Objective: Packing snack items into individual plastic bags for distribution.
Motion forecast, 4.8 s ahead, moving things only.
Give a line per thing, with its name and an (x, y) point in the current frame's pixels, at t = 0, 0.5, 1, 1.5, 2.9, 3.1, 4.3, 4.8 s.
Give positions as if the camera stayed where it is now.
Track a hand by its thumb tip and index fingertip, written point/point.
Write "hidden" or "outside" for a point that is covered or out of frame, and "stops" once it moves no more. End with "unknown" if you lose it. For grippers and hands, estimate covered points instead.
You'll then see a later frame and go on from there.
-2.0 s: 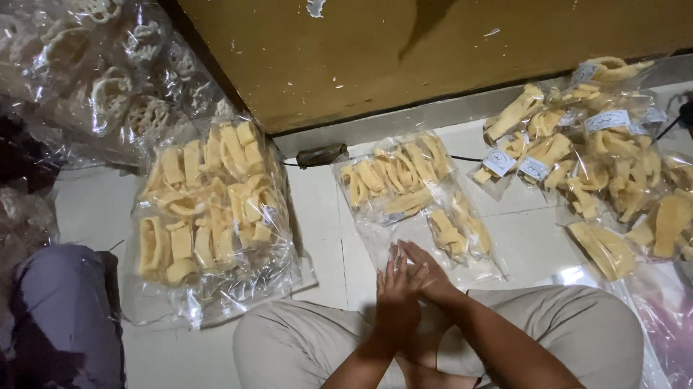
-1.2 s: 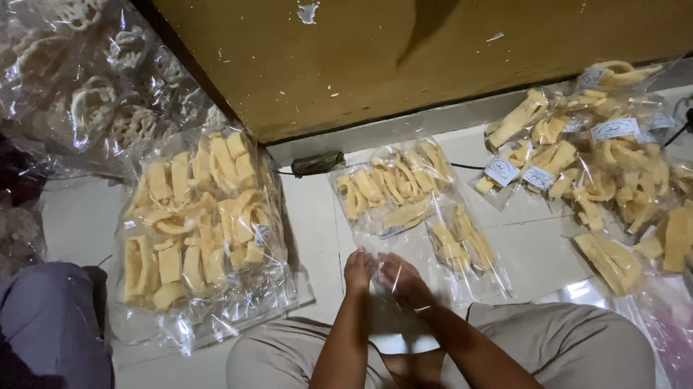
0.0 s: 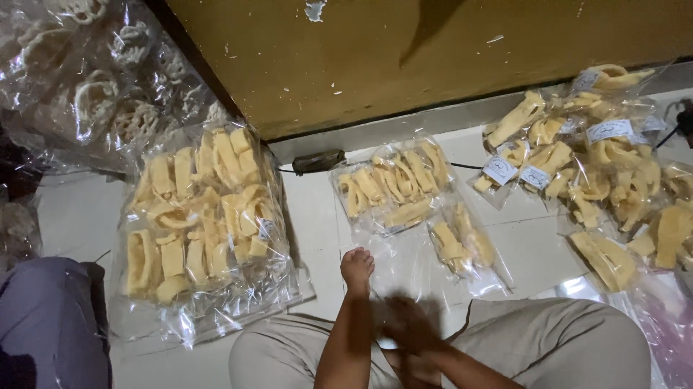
small clear packet of yellow crackers: (603, 259) (603, 259) (603, 259) (603, 259) (603, 259) (603, 259) (409, 285) (411, 287)
left hand: (359, 249)/(362, 248) (359, 249)/(361, 246) (435, 279)/(436, 264) (447, 290)/(446, 288) (443, 316)/(456, 297) (447, 331)/(463, 311) (393, 280)/(402, 270) (399, 283)/(407, 282)
right hand: (387, 329)/(385, 304) (397, 330)/(384, 325) (392, 267)/(402, 239) (385, 229)/(383, 209) (551, 228)/(538, 211) (581, 245)/(612, 221) (480, 201)/(483, 189) (482, 216)/(482, 202)

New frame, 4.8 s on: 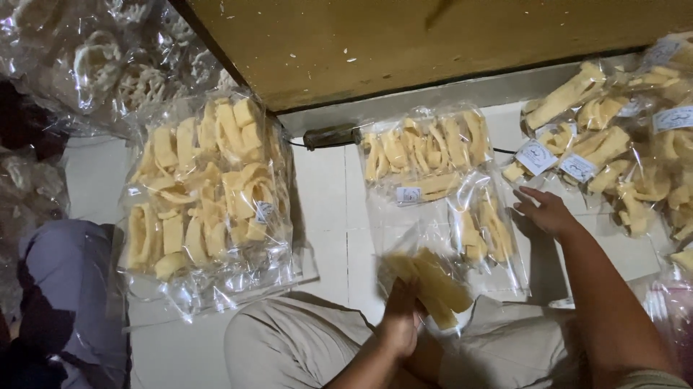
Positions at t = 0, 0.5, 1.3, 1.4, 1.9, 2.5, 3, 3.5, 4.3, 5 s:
small clear packet of yellow crackers: (428, 285) (430, 285) (422, 298) (428, 301) (455, 359) (471, 386) (405, 357) outside (421, 312) (439, 331)
small cracker packet with white label: (536, 158) (584, 152) (452, 321) (457, 313) hidden hidden (447, 369) outside (538, 341) outside
left hand: (414, 279)/(424, 278) (408, 273)/(421, 274) (410, 291)/(421, 308) (411, 303)/(419, 307) (443, 370)/(451, 327) outside/(467, 368) (380, 352)/(382, 311) outside/(440, 355) (414, 296)/(416, 274) (435, 345)/(429, 288)
right hand: (519, 206)/(521, 190) (605, 159)/(605, 165) (479, 353)/(506, 361) (511, 341)/(518, 357) (485, 297)/(481, 284) (530, 314)/(518, 292) (681, 351)/outside (522, 359)/(511, 302) (588, 295)/(549, 279) outside/(462, 355)

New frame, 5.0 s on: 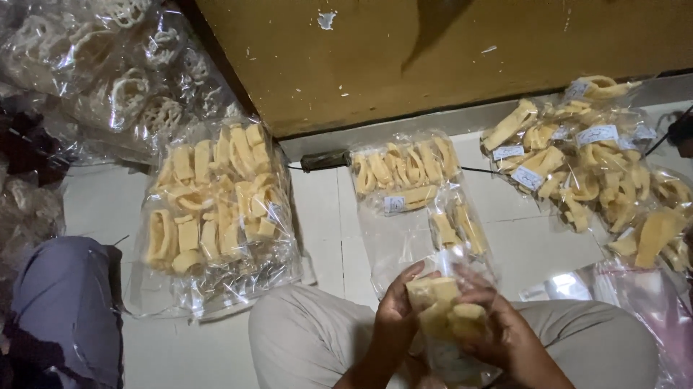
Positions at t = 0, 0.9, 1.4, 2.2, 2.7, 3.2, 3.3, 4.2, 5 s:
small clear packet of yellow crackers: (433, 303) (440, 309) (437, 304) (450, 305) (448, 306) (448, 307) (451, 303) (459, 296) (475, 295)
small cracker packet with white label: (463, 327) (460, 347) (458, 343) (461, 344) (458, 343) (458, 351) (454, 346) (465, 328) (482, 323)
left hand: (433, 306)/(422, 268) (414, 272)/(420, 247) (401, 277)/(413, 238) (464, 330)/(434, 261) (461, 330)/(446, 272) (457, 348)/(433, 255) (449, 357)/(428, 253) (463, 330)/(450, 283) (404, 292)/(412, 267)
right hand: (457, 345)/(455, 313) (458, 354)/(461, 319) (455, 350)/(461, 315) (489, 316)/(480, 298) (471, 296)/(469, 296) (463, 288)/(468, 287) (467, 276)/(467, 274) (476, 355)/(481, 280) (491, 339)/(455, 290)

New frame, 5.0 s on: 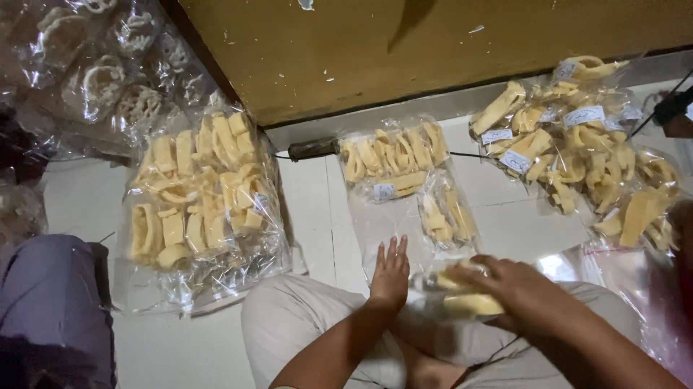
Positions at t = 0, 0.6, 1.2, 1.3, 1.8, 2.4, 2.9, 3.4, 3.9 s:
large clear plastic bag partly filled with snack packets: (407, 199) (406, 196) (406, 191) stops
small clear packet of yellow crackers: (461, 277) (439, 267) (415, 236) (411, 226) (416, 211) stops
small cracker packet with white label: (469, 304) (427, 278) (396, 241) (392, 231) (393, 220) stops
left hand: (394, 277)/(401, 253) (405, 253)/(412, 231) (410, 254)/(415, 235) (411, 253)/(416, 233) (416, 253)/(422, 236) (417, 250)/(419, 238) (411, 253)/(420, 233) stops
right hand: (478, 319)/(442, 273) (443, 283)/(429, 249) (407, 260)/(421, 235) (408, 251)/(419, 226) (399, 231)/(409, 203) (419, 247)/(429, 227) (427, 227)/(428, 214) (439, 235)/(457, 235) (442, 242)/(450, 249)

